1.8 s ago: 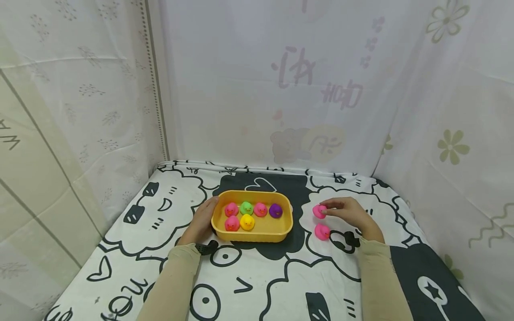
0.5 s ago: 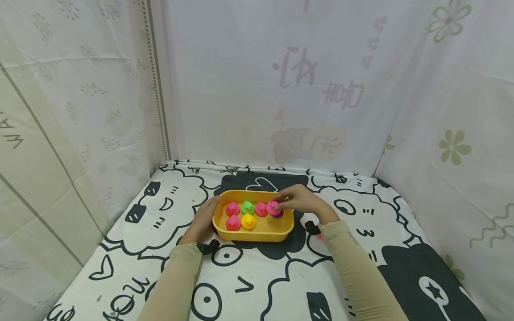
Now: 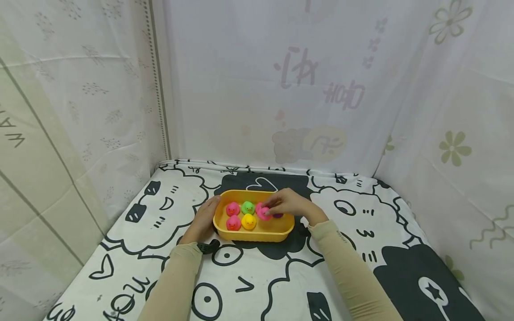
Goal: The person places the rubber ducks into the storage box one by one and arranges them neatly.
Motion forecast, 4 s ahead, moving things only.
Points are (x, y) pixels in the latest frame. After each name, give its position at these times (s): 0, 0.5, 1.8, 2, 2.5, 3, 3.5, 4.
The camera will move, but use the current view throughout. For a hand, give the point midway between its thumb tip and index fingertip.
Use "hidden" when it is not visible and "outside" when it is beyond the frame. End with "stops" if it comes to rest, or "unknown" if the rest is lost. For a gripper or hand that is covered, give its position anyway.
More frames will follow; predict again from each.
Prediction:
pink rubber duck: (265, 213) (264, 221) stops
right hand: (258, 212) (256, 218) (256, 221) (257, 219) (274, 211) (300, 210) (314, 221) (318, 225)

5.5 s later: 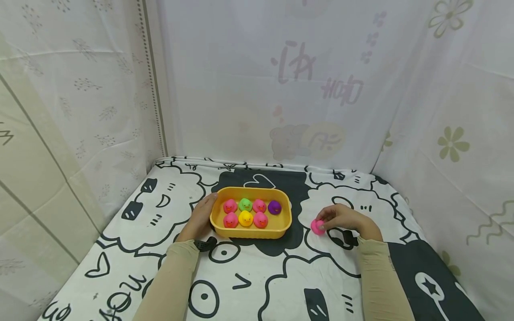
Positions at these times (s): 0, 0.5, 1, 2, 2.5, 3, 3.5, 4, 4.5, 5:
pink rubber duck: (318, 226) (316, 223) (310, 218) (284, 207) (276, 214) (275, 221) stops
right hand: (313, 226) (311, 220) (305, 216) (279, 205) (268, 213) (265, 220) stops

